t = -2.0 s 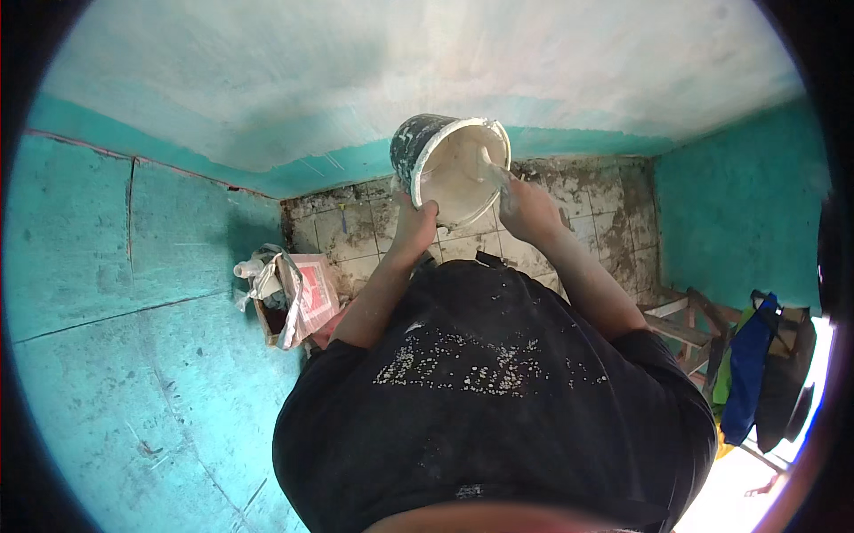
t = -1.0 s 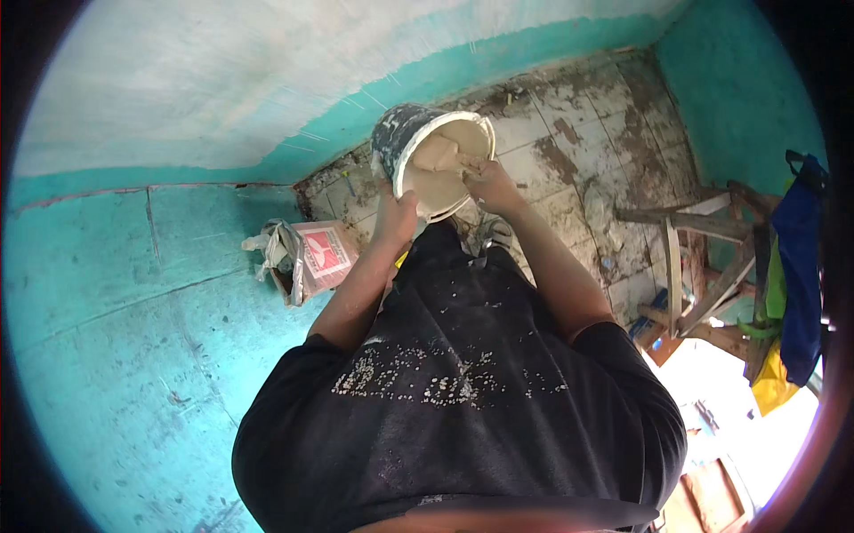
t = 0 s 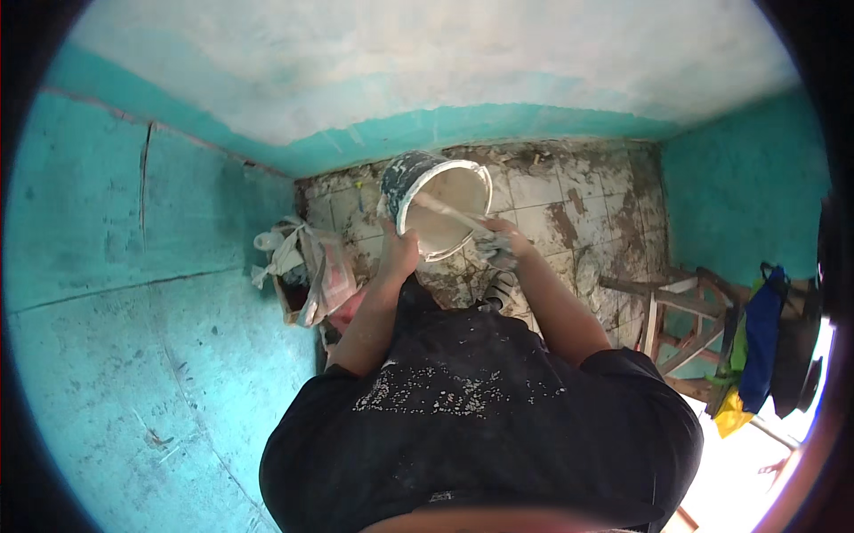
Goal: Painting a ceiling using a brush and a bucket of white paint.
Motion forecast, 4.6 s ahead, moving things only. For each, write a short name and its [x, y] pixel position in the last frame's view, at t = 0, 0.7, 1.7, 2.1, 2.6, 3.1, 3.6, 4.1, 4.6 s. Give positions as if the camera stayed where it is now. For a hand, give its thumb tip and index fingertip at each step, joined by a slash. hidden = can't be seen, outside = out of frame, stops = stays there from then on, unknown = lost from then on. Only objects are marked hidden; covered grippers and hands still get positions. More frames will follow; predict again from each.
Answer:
paint-stained plastic bucket: [438, 205] [324, 161] [350, 189] [325, 176] [289, 169] [291, 166] [296, 167] [312, 173] [315, 174]
wide paintbrush: [451, 213] [337, 163] [420, 100] [376, 110] [327, 96] [347, 98] [323, 60] [351, 83] [359, 95]
left hand: [409, 231]/[389, 213] [295, 196]/[304, 196] [335, 217]/[335, 218] [308, 199]/[306, 194] [274, 186]/[274, 182] [274, 181]/[275, 177] [276, 181]/[276, 175] [293, 184]/[296, 180] [295, 188]/[298, 184]
right hand: [484, 218]/[466, 222] [372, 179]/[358, 181] [435, 117]/[438, 134] [382, 124]/[383, 133] [326, 109]/[328, 117] [343, 110]/[348, 113] [321, 78]/[315, 87] [347, 93]/[349, 96] [354, 105]/[355, 110]

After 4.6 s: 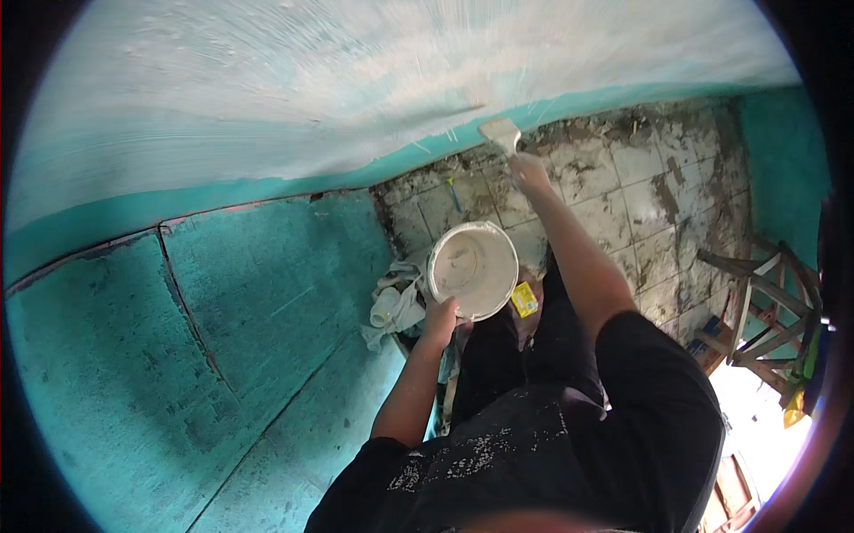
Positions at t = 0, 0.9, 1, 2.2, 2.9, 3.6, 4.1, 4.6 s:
paint-stained plastic bucket: [472, 270] [448, 278] [448, 280] [436, 332] [430, 347] [452, 305] [466, 283] [470, 259]
wide paintbrush: [504, 137] [496, 103] [496, 98] outside [506, 127] [526, 94] [503, 111] [505, 99]
left hand: [455, 303]/[448, 285] [433, 310]/[418, 289] [432, 316]/[419, 294] [417, 373]/[420, 354] [416, 386]/[418, 368] [438, 348]/[441, 329] [456, 327]/[456, 309] [460, 301]/[455, 283]
right hand: [504, 157]/[504, 160] [497, 126]/[500, 129] [493, 124]/[496, 122] [622, 216]/[537, 247] [500, 155]/[501, 161] [527, 125]/[524, 134] [502, 144]/[510, 142] [506, 127]/[508, 139]

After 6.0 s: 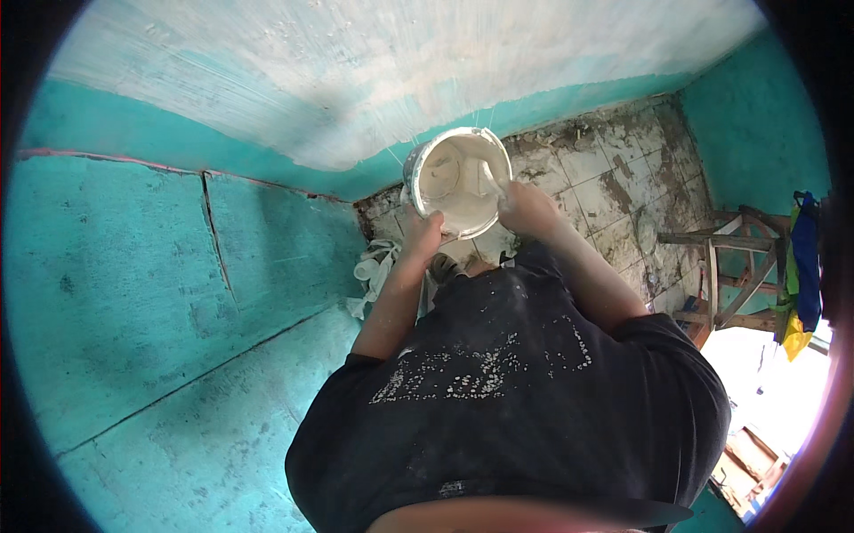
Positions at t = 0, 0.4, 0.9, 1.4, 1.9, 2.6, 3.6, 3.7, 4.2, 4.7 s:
paint-stained plastic bucket: [458, 183] [554, 171] [604, 156] [602, 169] [548, 183] [450, 193] [421, 196] [424, 197] [428, 199] [443, 190]
wide paintbrush: [491, 183] [563, 177] [618, 168] [652, 179] [616, 143] [478, 99] [474, 56] [478, 71] [483, 52] [473, 105]
left hand: [440, 213]/[428, 191] [539, 202]/[511, 180] [595, 182]/[569, 163] [595, 200]/[570, 185] [550, 211]/[545, 209] [445, 216]/[433, 213] [410, 219]/[394, 214] [412, 222]/[395, 216] [414, 225]/[404, 220] [434, 209]/[420, 208]
right hand: [506, 200]/[511, 203] [582, 194]/[578, 194] [635, 181]/[632, 184] [668, 183]/[663, 188] [626, 170]/[614, 168] [476, 113]/[477, 120] [476, 80]/[468, 81] [481, 89]/[472, 91] [484, 70]/[476, 77] [472, 113]/[473, 122]

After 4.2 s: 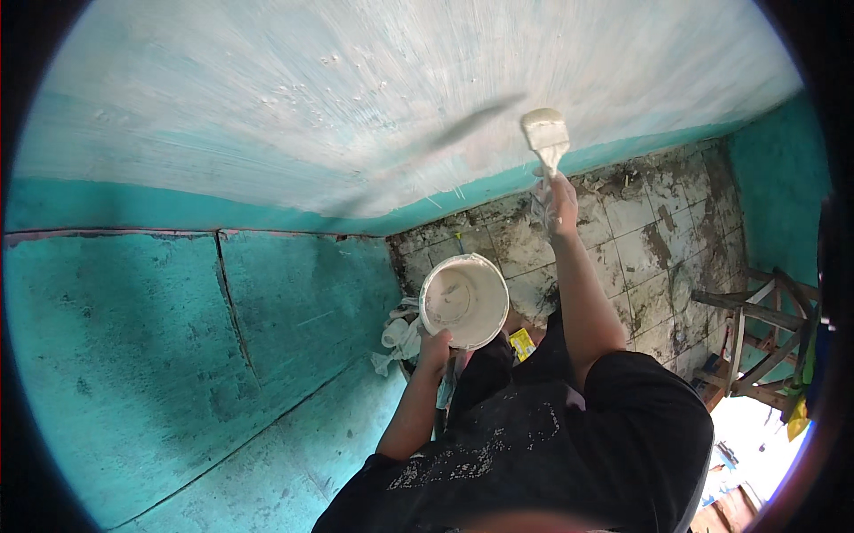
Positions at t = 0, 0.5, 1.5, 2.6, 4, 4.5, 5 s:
paint-stained plastic bucket: [464, 301] [481, 284] [518, 283] [729, 264] [721, 277] [642, 298] [482, 362]
wide paintbrush: [548, 143] [521, 171] [543, 152] [755, 287] [758, 303] [726, 310] [541, 234]
left hand: [447, 334]/[436, 319] [470, 311]/[454, 301] [508, 311]/[497, 299] [721, 293]/[704, 256] [709, 312]/[690, 281] [631, 334]/[623, 321] [483, 399]/[475, 386]
right hand: [547, 171]/[535, 178] [520, 183]/[519, 191] [540, 176]/[541, 181] [759, 305]/[754, 287] [771, 312]/[756, 303] [736, 336]/[718, 319] [549, 246]/[549, 262]

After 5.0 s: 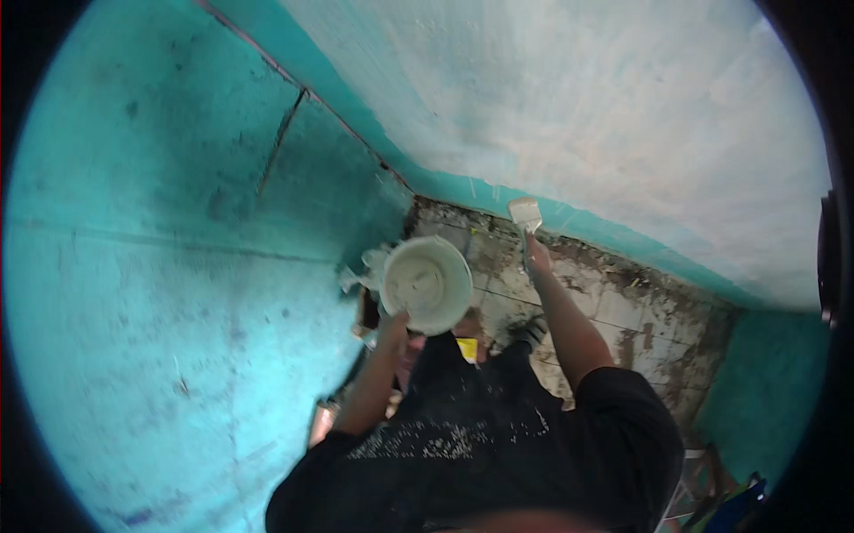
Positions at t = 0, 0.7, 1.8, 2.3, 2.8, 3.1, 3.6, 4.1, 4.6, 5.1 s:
paint-stained plastic bucket: [426, 284] [384, 244] [612, 292] [646, 315] [564, 274] [483, 253] [409, 231] [398, 218] [406, 223] [407, 253]
wide paintbrush: [527, 220] [473, 156] [637, 321] [645, 304] [612, 288] [557, 258] [510, 180] [467, 171] [474, 151] [483, 144]
left hand: [408, 313]/[407, 304] [361, 260]/[362, 243] [585, 301]/[580, 263] [621, 321]/[626, 280] [538, 294]/[531, 275] [470, 277]/[473, 275] [385, 247]/[394, 246] [374, 233]/[384, 229] [382, 236]/[392, 237] [382, 262]/[391, 261]
right hand: [529, 231]/[522, 247] [473, 161]/[470, 171] [636, 350]/[636, 344] [639, 335]/[636, 331] [623, 314]/[612, 305] [572, 281]/[560, 280] [502, 188]/[496, 195] [465, 177]/[460, 178] [479, 166]/[476, 166] [480, 159]/[478, 161]

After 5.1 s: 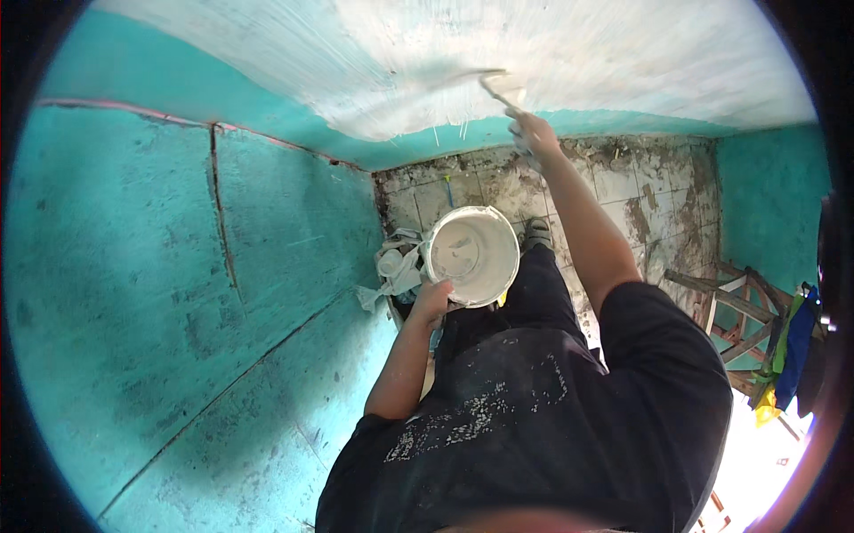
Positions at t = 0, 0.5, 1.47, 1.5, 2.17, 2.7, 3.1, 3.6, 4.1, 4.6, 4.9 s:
paint-stained plastic bucket: [471, 257] [483, 246] [432, 233] [432, 232] [427, 225] [439, 208] [446, 206] [516, 216] [599, 214] [604, 232] [568, 245]
wide paintbrush: [508, 93] [515, 100] [544, 143] [535, 147] [493, 157] [492, 102] [498, 74] [539, 89] [675, 195] [659, 190] [590, 146]
left hand: [450, 283]/[454, 274] [460, 274]/[464, 266] [423, 265]/[424, 253] [422, 265]/[423, 254] [417, 255]/[419, 245] [427, 240]/[432, 229] [433, 235]/[436, 227] [513, 247]/[510, 238] [593, 251]/[584, 242] [608, 272]/[594, 258] [580, 290]/[562, 274]
right hand: [516, 113]/[507, 115] [514, 108]/[510, 122] [538, 154]/[529, 157] [535, 159]/[526, 163] [505, 162]/[501, 168] [500, 125]/[497, 134] [510, 105]/[502, 112] [540, 96]/[538, 98] [686, 219]/[676, 231] [663, 205]/[658, 220] [598, 158]/[591, 174]

